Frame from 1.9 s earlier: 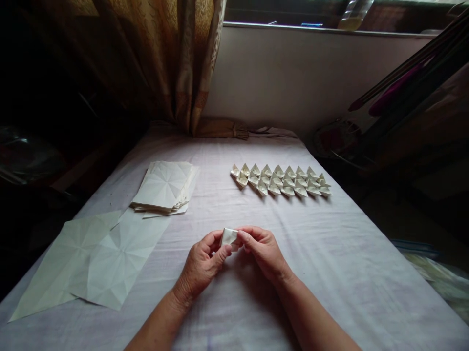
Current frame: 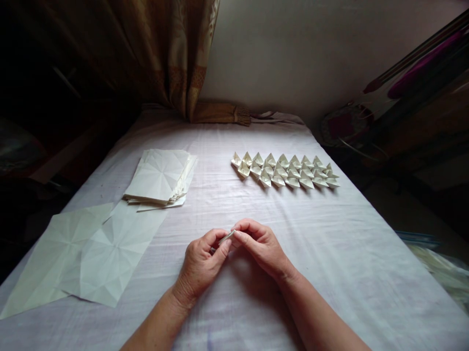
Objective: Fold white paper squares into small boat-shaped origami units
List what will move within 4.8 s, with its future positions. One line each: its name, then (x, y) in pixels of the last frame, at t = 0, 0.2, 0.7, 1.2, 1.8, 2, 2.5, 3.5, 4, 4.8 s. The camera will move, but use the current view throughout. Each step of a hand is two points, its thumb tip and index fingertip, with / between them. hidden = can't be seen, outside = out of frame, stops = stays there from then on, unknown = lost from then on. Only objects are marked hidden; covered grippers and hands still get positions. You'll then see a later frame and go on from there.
small folded white paper: (227, 237) (228, 236) (229, 237) (228, 239) (225, 239) (226, 239) (226, 236) (227, 234) (225, 232) (227, 247)
left hand: (230, 241)/(234, 239) (229, 240)/(231, 240) (231, 241)/(234, 244) (229, 241)/(233, 243) (226, 230)/(222, 240) (228, 233)/(226, 240) (225, 231)/(222, 241) (229, 233)/(223, 243) stops
right hand: (234, 233)/(234, 236) (233, 233)/(234, 236) (234, 233)/(236, 241) (230, 235)/(234, 242) (231, 235)/(233, 243) (232, 234)/(232, 241) (234, 230)/(238, 247) (232, 231)/(237, 248) (224, 240)/(238, 252) (231, 231)/(239, 251)

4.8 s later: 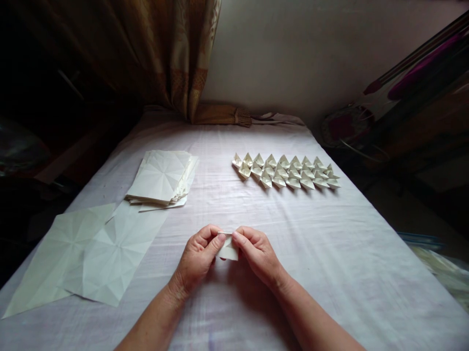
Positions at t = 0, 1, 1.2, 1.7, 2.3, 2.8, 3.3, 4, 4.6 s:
small folded white paper: (229, 247) (225, 230) (229, 227) (232, 223) (229, 222) (230, 224) (228, 223) (231, 225) (231, 225)
left hand: (230, 234)/(223, 244) (225, 231)/(225, 225) (220, 233)/(217, 213) (233, 254)/(238, 230) (232, 256)/(233, 231) (225, 254)/(232, 233) (222, 249)/(230, 233) stops
right hand: (233, 231)/(241, 251) (231, 231)/(234, 248) (238, 229)/(243, 242) (242, 233)/(237, 221) (233, 234)/(233, 214) (234, 232)/(233, 215) (230, 234)/(229, 217) (238, 238)/(235, 220) (236, 236)/(231, 220)

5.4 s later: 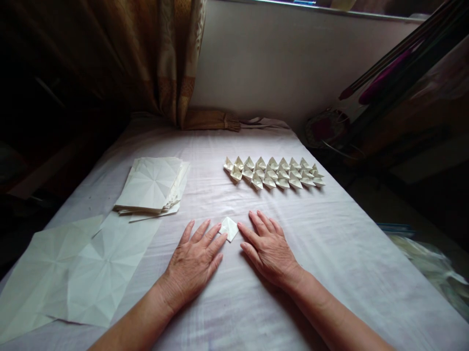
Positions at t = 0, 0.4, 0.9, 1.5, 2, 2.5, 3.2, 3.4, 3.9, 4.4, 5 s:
small folded white paper: (229, 229) (227, 230) (232, 228) (223, 240) (224, 232) (228, 232) (229, 234) stops
left hand: (221, 252)/(228, 236) (217, 244)/(225, 232) (215, 242)/(216, 220) (219, 230)/(230, 213) (224, 258)/(229, 237) (220, 252)/(228, 239) (223, 237)/(222, 240) (220, 235)/(219, 238) (219, 231)/(217, 235) (218, 231)/(218, 232) (221, 235)/(230, 228)
right hand: (242, 243)/(238, 225) (230, 243)/(228, 232) (246, 224)/(239, 231) (236, 238)/(232, 232) (232, 247)/(225, 232) (239, 232)/(231, 220) (238, 236)/(235, 236) (239, 234)/(237, 236) (238, 229)/(239, 236) (236, 230)/(240, 237) (231, 231)/(237, 235)

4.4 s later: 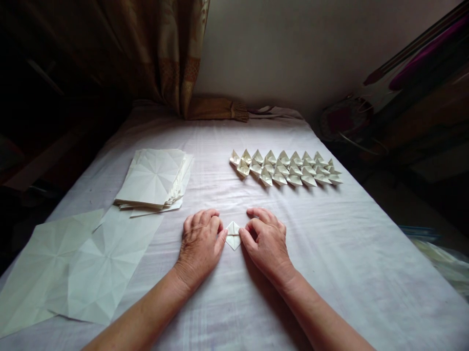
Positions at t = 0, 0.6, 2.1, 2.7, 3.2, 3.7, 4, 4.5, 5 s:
small folded white paper: (233, 235) (235, 236) (238, 237) (249, 233) (230, 241) (231, 237) stops
left hand: (223, 230)/(223, 231) (226, 234)/(236, 227) (234, 231)/(235, 229) (241, 231)/(242, 233) (223, 247)/(225, 247) (222, 240)/(221, 245) (222, 238)/(221, 243) (221, 238)/(229, 235) (221, 237)/(233, 233)
right hand: (243, 229)/(246, 238) (237, 230)/(244, 235) (250, 233)/(247, 228) (253, 233)/(244, 235) (238, 247)/(234, 249) (240, 237)/(243, 244) (240, 236)/(244, 244) (240, 237)/(239, 239) (245, 236)/(242, 239)

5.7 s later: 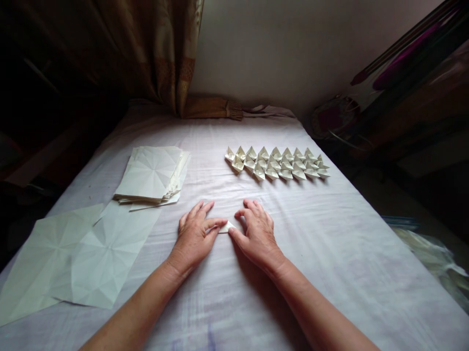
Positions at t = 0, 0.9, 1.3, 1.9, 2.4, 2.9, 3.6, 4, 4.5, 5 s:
small folded white paper: (226, 227) (222, 228) (218, 228) (220, 229) (225, 227) (227, 227) (226, 238) (225, 236) (219, 206) (217, 197)
left hand: (216, 227)/(225, 223) (213, 238)/(222, 233) (212, 238)/(220, 232) (213, 238)/(220, 231) (217, 233)/(218, 233) (220, 229)/(218, 233) (222, 238)/(225, 247) (218, 229)/(215, 242) (217, 204)/(212, 215) (214, 194)/(210, 205)
right hand: (233, 228)/(236, 218) (233, 235)/(223, 223) (229, 236)/(218, 225) (229, 243)/(222, 229) (233, 234)/(226, 220) (237, 231)/(230, 229) (227, 237)/(227, 244) (233, 230)/(233, 240) (226, 201)/(226, 211) (226, 193)/(227, 204)

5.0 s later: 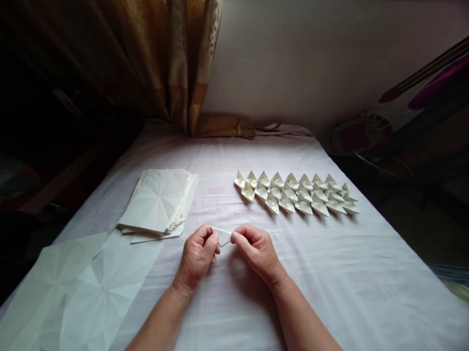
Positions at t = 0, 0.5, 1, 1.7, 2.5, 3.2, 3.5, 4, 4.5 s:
small folded white paper: (224, 237) (224, 237) (225, 231) (224, 230) (226, 229) (227, 229) stops
left hand: (221, 233)/(216, 245) (223, 237)/(218, 251) (222, 232)/(223, 234) (221, 232)/(222, 226) (223, 233)/(220, 229) (224, 235)/(223, 226) stops
right hand: (235, 234)/(235, 245) (235, 233)/(237, 247) (234, 234)/(228, 235) (230, 236)/(227, 225) (234, 234)/(228, 227) (233, 233)/(229, 223) (234, 233)/(229, 223) (234, 233)/(232, 218) (235, 233)/(232, 214)

